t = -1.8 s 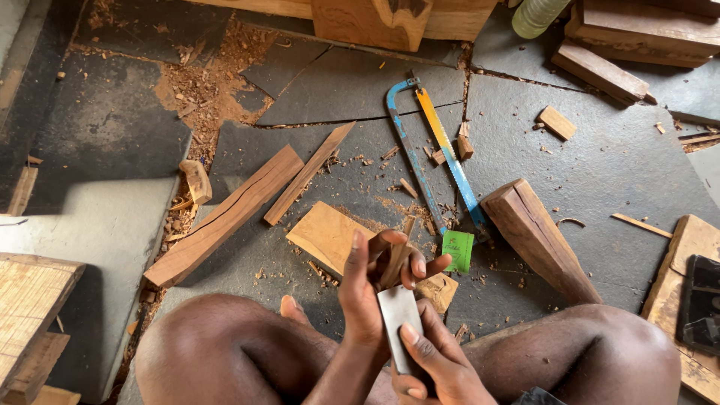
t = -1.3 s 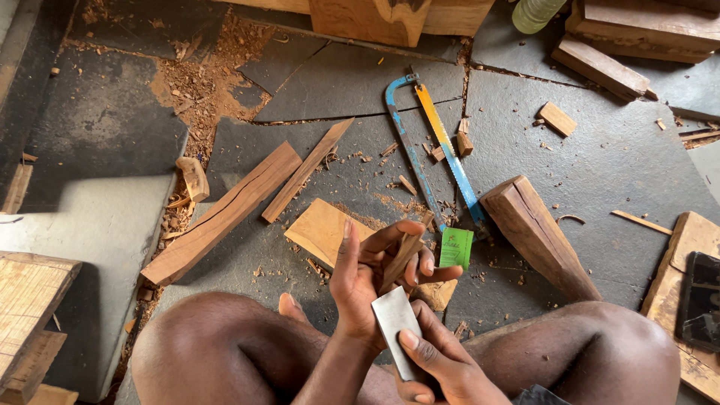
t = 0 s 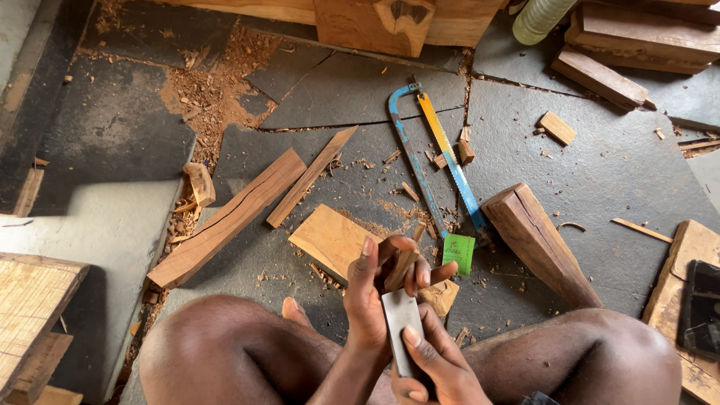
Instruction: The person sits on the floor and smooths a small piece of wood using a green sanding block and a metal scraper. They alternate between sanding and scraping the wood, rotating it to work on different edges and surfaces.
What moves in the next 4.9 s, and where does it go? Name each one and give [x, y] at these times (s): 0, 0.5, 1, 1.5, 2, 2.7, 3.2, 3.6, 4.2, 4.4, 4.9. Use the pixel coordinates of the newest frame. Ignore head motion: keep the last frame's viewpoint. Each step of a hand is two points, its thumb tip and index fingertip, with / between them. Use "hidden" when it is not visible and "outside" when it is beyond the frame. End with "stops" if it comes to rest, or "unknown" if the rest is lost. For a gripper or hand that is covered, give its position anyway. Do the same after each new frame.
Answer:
small carved dark wood piece: [404, 260] [403, 258] [406, 257] [408, 263] [403, 259] [381, 252] [389, 249] [394, 252] [395, 252] [395, 254] [382, 244]
wide flat metal chisel (scraper): [406, 332] [403, 333] [403, 333] [408, 332] [405, 332] [419, 326] [404, 332] [402, 334] [403, 333] [402, 335] [422, 323]
left hand: [360, 242]/[412, 248] [347, 232]/[420, 230] [354, 230]/[420, 230] [357, 240]/[419, 245] [349, 235]/[418, 231] [364, 241]/[382, 227] [376, 232]/[394, 205] [381, 233]/[396, 222] [386, 237]/[391, 227] [382, 236]/[392, 232] [368, 231]/[365, 190]
right hand: [412, 330]/[398, 316] [408, 337]/[391, 317] [405, 334]/[387, 313] [417, 331]/[399, 305] [409, 333]/[391, 316] [420, 322]/[405, 302] [410, 330]/[383, 314] [407, 332]/[381, 315] [409, 336]/[388, 308] [406, 336]/[383, 313] [425, 320]/[403, 314]

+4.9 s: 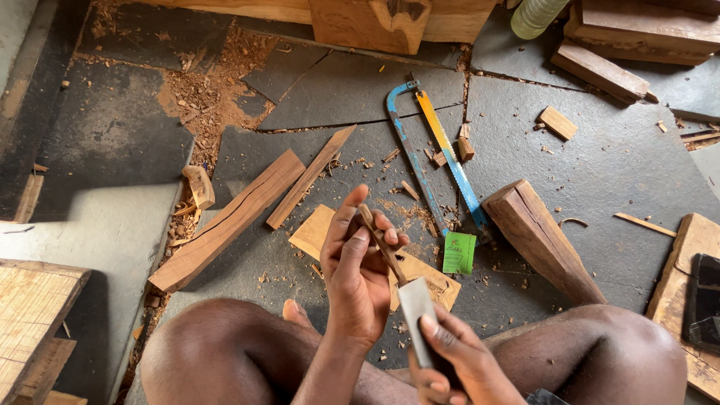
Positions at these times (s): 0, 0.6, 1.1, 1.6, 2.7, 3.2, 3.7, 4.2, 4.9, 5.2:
small carved dark wood piece: [381, 244] [419, 254] [401, 256] [392, 256] [398, 265] [396, 270] [407, 267] [410, 263] stops
wide flat metal chisel (scraper): [423, 323] [480, 298] [419, 326] [402, 348] [400, 353] [400, 353] [406, 347] [408, 340] stops
left hand: [367, 232]/[363, 191] [398, 239]/[391, 217] [394, 233]/[412, 205] [385, 225]/[414, 195] [389, 242]/[419, 212] [386, 244]/[418, 214] [369, 255]/[434, 214] [353, 254]/[426, 219] [341, 253]/[417, 222] [339, 257]/[420, 218]
right hand: [425, 320]/[404, 314] [465, 287]/[454, 291] [408, 333]/[395, 327] [415, 341]/[405, 324] [413, 348]/[397, 322] [407, 344]/[389, 339] [408, 337]/[384, 324] [421, 335]/[412, 316] [415, 332]/[396, 317] [416, 333]/[394, 318]

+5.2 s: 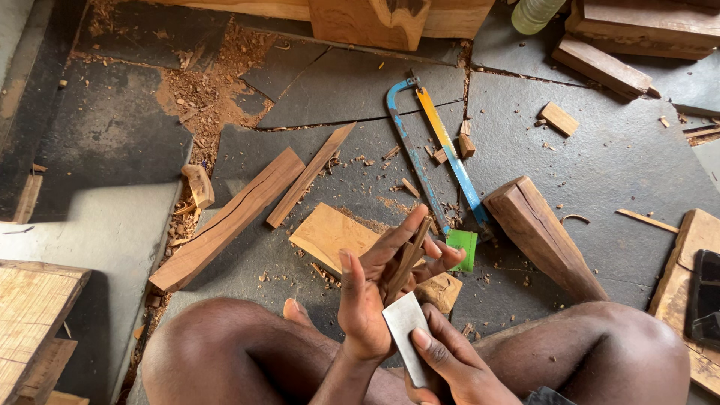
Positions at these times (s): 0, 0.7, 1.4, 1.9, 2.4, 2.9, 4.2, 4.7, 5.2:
small carved dark wood piece: [407, 260] [414, 267] [412, 261] [414, 264] [411, 267] [393, 248] [445, 264] [457, 263] [458, 264]
wide flat metal chisel (scraper): [412, 337] [416, 341] [415, 337] [413, 340] [416, 340] [440, 332] [526, 291] [468, 315] [465, 317]
left hand: [338, 256]/[420, 216] [352, 266]/[428, 228] [354, 257]/[429, 219] [351, 261]/[431, 225] [351, 264]/[424, 227] [390, 252]/[390, 209] [443, 280]/[460, 275] [466, 307]/[466, 242] [463, 312]/[466, 243]
right hand: [417, 332]/[395, 317] [427, 328]/[411, 312] [430, 328]/[423, 312] [429, 333]/[420, 313] [423, 332]/[406, 314] [455, 322]/[444, 297] [537, 281]/[528, 266] [473, 315]/[456, 304] [469, 319]/[453, 306]

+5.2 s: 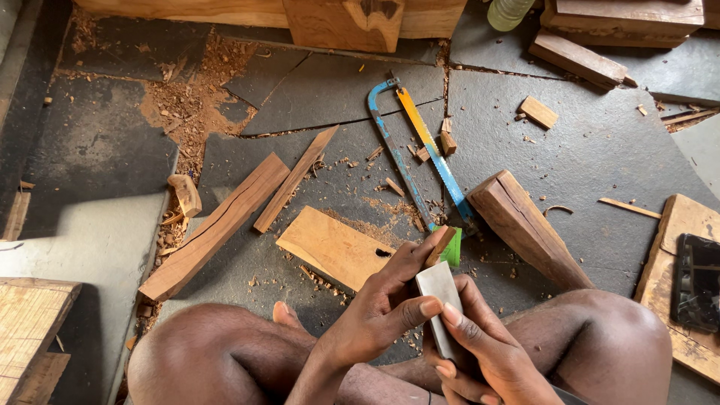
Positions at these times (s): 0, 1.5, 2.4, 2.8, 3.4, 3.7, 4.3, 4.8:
small carved dark wood piece: [433, 256] [437, 266] [433, 268] [429, 259] [404, 263] [400, 262] [425, 253] [427, 254]
wide flat metal chisel (scraper): [446, 308] [455, 312] [457, 308] [486, 317] [475, 287] [467, 289] [441, 300] [441, 301]
left hand: [437, 302]/[443, 236] [447, 304]/[451, 245] [446, 295]/[448, 249] [439, 288]/[446, 243] [376, 244]/[428, 262] [392, 247]/[427, 251] [421, 275]/[432, 237] [433, 277]/[437, 234]
right hand: [449, 310]/[434, 298] [460, 313]/[445, 303] [457, 303]/[446, 295] [478, 306]/[498, 298] [475, 278]/[476, 276] [465, 280]/[464, 277] [439, 290]/[430, 279] [445, 295]/[426, 270]

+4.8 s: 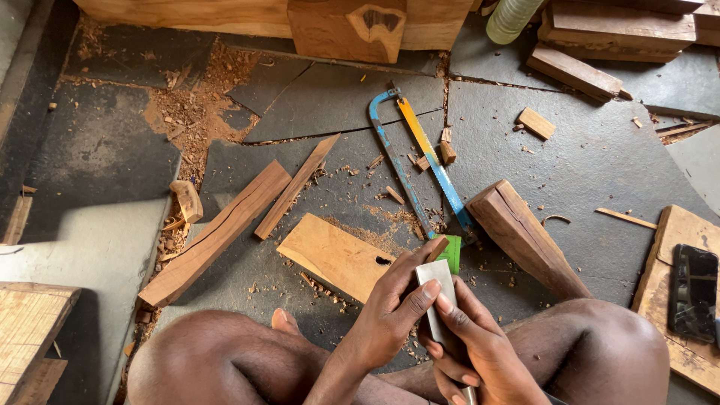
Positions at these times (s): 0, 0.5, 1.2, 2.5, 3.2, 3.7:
small carved dark wood piece: [429, 259] [427, 269] [405, 254] [368, 262] [392, 271] [397, 275]
wide flat metal chisel (scraper): [442, 306] [453, 300] [463, 293] [399, 345] [393, 351] [399, 354]
left hand: [435, 281]/[439, 240] [428, 276]/[440, 247] [393, 252]/[384, 229] [375, 270]/[362, 240] [380, 243]/[418, 217] [381, 253]/[420, 225]
right hand: [446, 300]/[427, 275] [454, 293]/[451, 283] [433, 289]/[444, 273] [404, 337]/[388, 320] [399, 339]/[373, 328] [404, 344]/[381, 324]

